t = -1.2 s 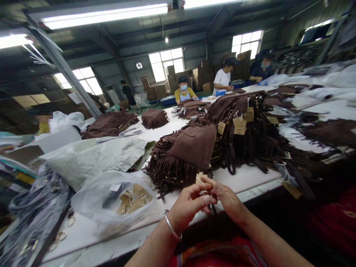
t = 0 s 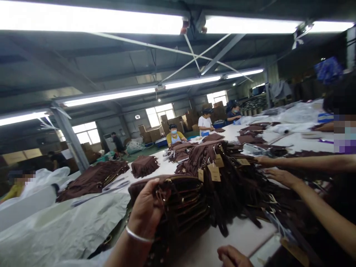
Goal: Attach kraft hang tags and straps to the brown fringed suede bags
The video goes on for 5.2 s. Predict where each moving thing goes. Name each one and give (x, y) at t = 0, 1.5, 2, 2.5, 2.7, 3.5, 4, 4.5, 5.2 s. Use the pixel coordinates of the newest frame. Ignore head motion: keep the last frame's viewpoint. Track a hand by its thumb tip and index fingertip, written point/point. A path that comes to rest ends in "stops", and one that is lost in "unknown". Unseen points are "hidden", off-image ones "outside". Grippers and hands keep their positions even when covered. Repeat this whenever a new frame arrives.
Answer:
brown strap with gold clasp: hidden hidden hidden (99, 221) (109, 253) outside outside outside outside
left hand: (162, 181)/(162, 179) (113, 224)/(115, 224) (108, 221)/(108, 223) (86, 225)/(89, 226) (107, 254)/(110, 257) outside outside outside (138, 204)/(145, 201)

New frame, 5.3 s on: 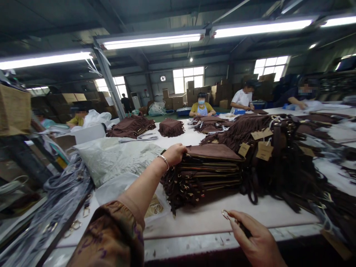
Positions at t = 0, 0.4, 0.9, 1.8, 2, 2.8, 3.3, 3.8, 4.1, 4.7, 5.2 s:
brown fringed suede bag: (211, 152) (209, 151) (212, 159) (212, 162) (219, 167) stops
brown strap with gold clasp: (239, 224) (242, 231) (227, 189) (227, 204) (223, 221) (219, 244) (224, 234) (225, 235) (224, 233) (220, 219) (227, 228)
kraft hang tag with string: hidden hidden hidden hidden hidden hidden hidden hidden (134, 190) (191, 203) (242, 222)
left hand: (180, 154)/(187, 154) (181, 153)/(182, 155) (204, 178)/(207, 178) (207, 185)/(210, 186) (206, 204)/(209, 202) outside (185, 235)/(189, 233) (140, 203)/(143, 200) (137, 185)/(137, 190) (196, 204)/(194, 210) (236, 257)/(236, 260)
right hand: (232, 222)/(227, 214) (234, 228)/(229, 219) (222, 186)/(219, 180) (218, 200)/(216, 193) (220, 220)/(217, 219) (215, 229)/(212, 230) (226, 223)/(223, 216) (230, 224)/(228, 220) (230, 223)/(228, 220) (225, 221)/(215, 229) (238, 217)/(232, 221)

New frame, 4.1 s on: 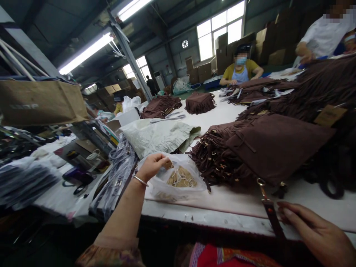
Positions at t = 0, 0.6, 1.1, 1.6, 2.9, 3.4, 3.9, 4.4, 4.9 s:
brown strap with gold clasp: (273, 218) (274, 207) (284, 219) (286, 219) hidden hidden (293, 212) (264, 221) (257, 199)
kraft hang tag with string: (167, 164) (232, 185) (321, 221) (295, 224) hidden hidden hidden (281, 207) (277, 238)
left hand: (169, 160)/(170, 164) (240, 187)/(236, 192) (299, 254)/(298, 257) (295, 217)/(298, 225) unknown
right hand: (285, 212)/(279, 206) (285, 212)/(264, 216) (314, 215)/(297, 215) (298, 224)/(290, 236) unknown

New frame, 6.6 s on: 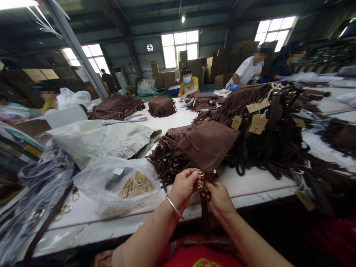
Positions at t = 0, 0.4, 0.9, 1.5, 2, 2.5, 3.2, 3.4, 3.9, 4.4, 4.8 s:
brown strap with gold clasp: (204, 208) (208, 213) (205, 215) (202, 216) (200, 213) (209, 226) stops
kraft hang tag with string: (212, 220) hidden hidden hidden (210, 216) (219, 221) (220, 214) (214, 207) (206, 194) (208, 193) (212, 192)
left hand: (201, 172)/(200, 173) (202, 172)/(201, 173) (202, 174)/(201, 175) (201, 179)/(200, 173) (199, 173)/(200, 179) (199, 185)/(197, 190) (196, 190)/(197, 197) (196, 194)/(197, 198) (206, 207)/(206, 214) (204, 198)/(204, 202) (202, 191)/(200, 196)
right hand: (203, 178)/(201, 176) (206, 179)/(204, 177) (204, 179)/(203, 179) (202, 178)/(203, 181) (202, 181)/(200, 180) (209, 199)/(206, 189) (211, 198)/(209, 187) (210, 198)/(205, 194) (203, 198)/(203, 203) stops

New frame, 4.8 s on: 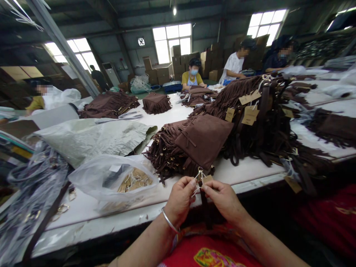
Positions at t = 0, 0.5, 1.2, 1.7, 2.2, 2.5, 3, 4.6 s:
left hand: (198, 181)/(197, 186) (206, 196)/(203, 195) (203, 189)/(207, 185) (202, 186)/(206, 181) (201, 191)/(204, 184) (203, 191)/(204, 182) (200, 189)/(202, 181) (204, 182)/(208, 182)
right hand: (201, 186)/(202, 193) (213, 179)/(204, 176) (203, 189)/(198, 178) (206, 189)/(209, 181) (210, 189)/(206, 190) (206, 192)/(208, 193) (214, 188)/(213, 193) (212, 196)/(210, 202)

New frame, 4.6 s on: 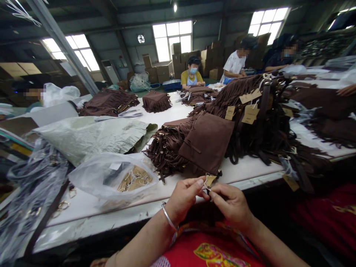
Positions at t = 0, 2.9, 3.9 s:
kraft hang tag with string: (209, 180) (249, 97) (249, 97)
left hand: (204, 179)/(207, 180) (172, 120)/(172, 117) (177, 126)/(178, 125)
right hand: (211, 193)/(209, 199) (229, 177)/(226, 172) (227, 176)/(222, 172)

